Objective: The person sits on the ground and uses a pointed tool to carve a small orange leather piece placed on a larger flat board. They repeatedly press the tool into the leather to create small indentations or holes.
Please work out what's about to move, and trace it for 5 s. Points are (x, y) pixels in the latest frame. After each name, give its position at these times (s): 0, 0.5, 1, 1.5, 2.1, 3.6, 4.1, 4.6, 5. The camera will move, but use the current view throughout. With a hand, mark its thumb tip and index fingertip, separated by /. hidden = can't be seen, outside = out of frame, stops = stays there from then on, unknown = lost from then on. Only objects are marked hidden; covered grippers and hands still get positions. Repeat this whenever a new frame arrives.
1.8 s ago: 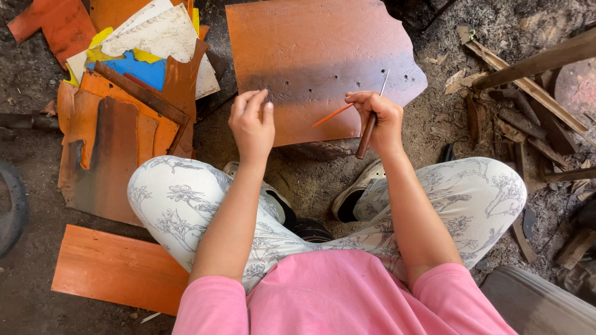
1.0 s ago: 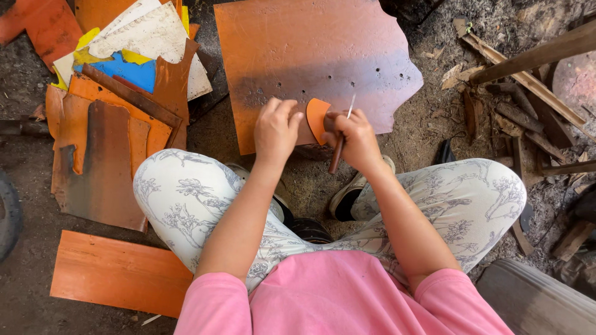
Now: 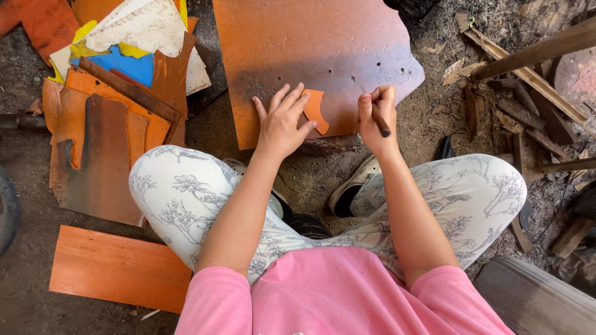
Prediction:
wooden-handled awl: (376, 114) (371, 113) (349, 83) (343, 77) (341, 74) (352, 100) (347, 115) (357, 124) (343, 160)
left hand: (315, 125)/(307, 95) (319, 135)/(313, 102) (320, 135)/(314, 105) (321, 135)/(315, 106) (319, 137)/(314, 108) (320, 135)/(315, 103) stops
right hand: (364, 93)/(372, 99) (349, 102)/(355, 100) (324, 82)/(334, 89) (320, 78)/(331, 85) (319, 78)/(330, 85) (335, 90)/(342, 95) (331, 106)/(337, 109) (339, 119)/(344, 122) (331, 138)/(335, 145)

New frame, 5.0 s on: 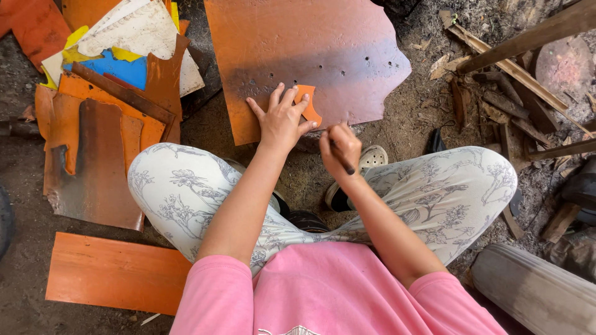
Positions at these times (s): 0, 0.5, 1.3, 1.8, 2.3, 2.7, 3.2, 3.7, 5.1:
wooden-handled awl: (337, 153) (356, 141) (331, 148) (345, 134) (328, 121) (328, 120) (331, 117) (330, 122) (333, 142)
left hand: (313, 127)/(306, 98) (314, 126)/(305, 93) (313, 128)/(306, 97) (313, 129)/(303, 93) (308, 126)/(304, 95) (307, 125)/(303, 96) (301, 107)/(303, 97) (304, 105)/(302, 100) (305, 110)/(305, 99)
right hand: (325, 132)/(329, 138) (337, 122)/(340, 125) (322, 128)/(324, 126) (328, 113)/(335, 117) (308, 107)/(315, 111) (315, 111)/(319, 115) (314, 111)/(320, 115) (315, 113)/(323, 118) (322, 127)/(324, 124)

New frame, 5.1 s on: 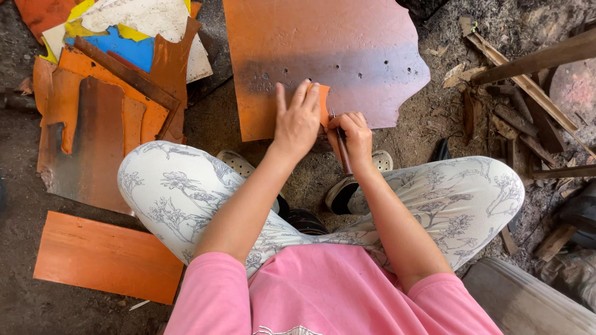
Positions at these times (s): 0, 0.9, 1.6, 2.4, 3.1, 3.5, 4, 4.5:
wooden-handled awl: (341, 145) (336, 84) (328, 79) (333, 59) (363, 72) (348, 110) (366, 121) (352, 139)
small curved orange piece: (323, 103) (323, 103) (323, 103) (323, 103) (323, 103) (317, 95) (354, 97) (345, 107)
left hand: (316, 109)/(316, 98) (342, 136)/(339, 123) (337, 134)/(335, 118) (330, 131)/(331, 116) (327, 126)/(329, 113) (337, 134)/(324, 116) (250, 114)/(235, 97) (235, 106)/(214, 87)
right hand: (331, 129)/(334, 126) (314, 95)/(335, 96) (306, 94)/(321, 96) (309, 68)/(326, 75) (334, 74)/(347, 82) (332, 93)/(341, 93) (355, 116)/(369, 108) (353, 129)/(360, 125)

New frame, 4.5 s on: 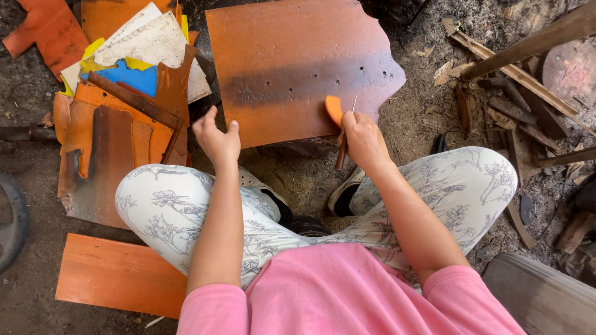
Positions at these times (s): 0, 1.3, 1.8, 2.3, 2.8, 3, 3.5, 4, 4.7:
wooden-handled awl: (345, 140) (341, 136) (400, 107) (376, 108) (333, 133) (334, 132) (398, 96) (369, 97) (360, 86)
small curved orange piece: (334, 110) (322, 107) stops
left hand: (232, 119)/(211, 103) (280, 109)/(278, 98) (274, 105)/(271, 95) (313, 118)/(310, 97) (319, 127)/(316, 101) (320, 128)/(316, 103) (280, 96)/(277, 86) (325, 127)/(322, 98) (325, 130)/(322, 104)
right hand: (345, 131)/(351, 125) (330, 128)/(334, 117) (388, 85)/(388, 90) (361, 92)/(358, 95) (335, 133)/(333, 114) (337, 133)/(333, 115) (381, 88)/(379, 84) (354, 87)/(353, 90) (344, 79)/(346, 88)

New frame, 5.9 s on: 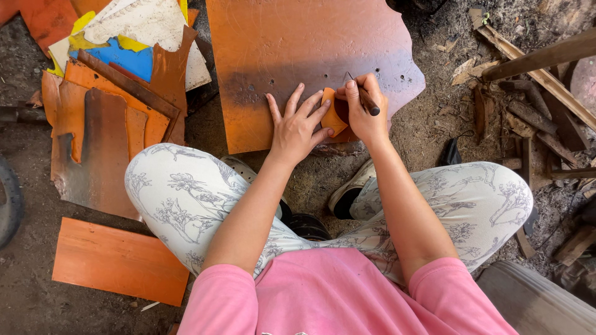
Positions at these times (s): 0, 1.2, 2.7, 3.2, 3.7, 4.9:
wooden-handled awl: (364, 96) (366, 74) (394, 108) (368, 118) (365, 115) (374, 147)
right hand: (350, 81)/(352, 87) (344, 66)/(351, 82) (370, 94)/(372, 107) (355, 100)/(355, 108) (350, 98)/(354, 111) (362, 130)/(365, 141)

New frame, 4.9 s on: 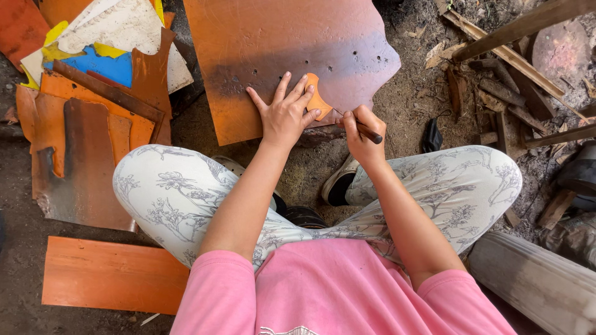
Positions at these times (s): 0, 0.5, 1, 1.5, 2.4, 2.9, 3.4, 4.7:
wooden-handled awl: (360, 128) (331, 168) (358, 125) (332, 101) (332, 113) (333, 121) (354, 129) (330, 60)
left hand: (319, 113)/(312, 89) (320, 115)/(314, 89) (316, 120)/(314, 89) (319, 117)/(311, 73) (313, 104)/(316, 89) (313, 96)/(314, 95) (312, 97)/(317, 90) (338, 119)/(332, 103)
right hand: (348, 112)/(352, 122) (320, 150)/(329, 160) (341, 111)/(346, 118) (318, 88)/(328, 99) (319, 100)/(332, 111) (319, 107)/(330, 117) (338, 117)/(350, 128) (310, 70)/(322, 76)

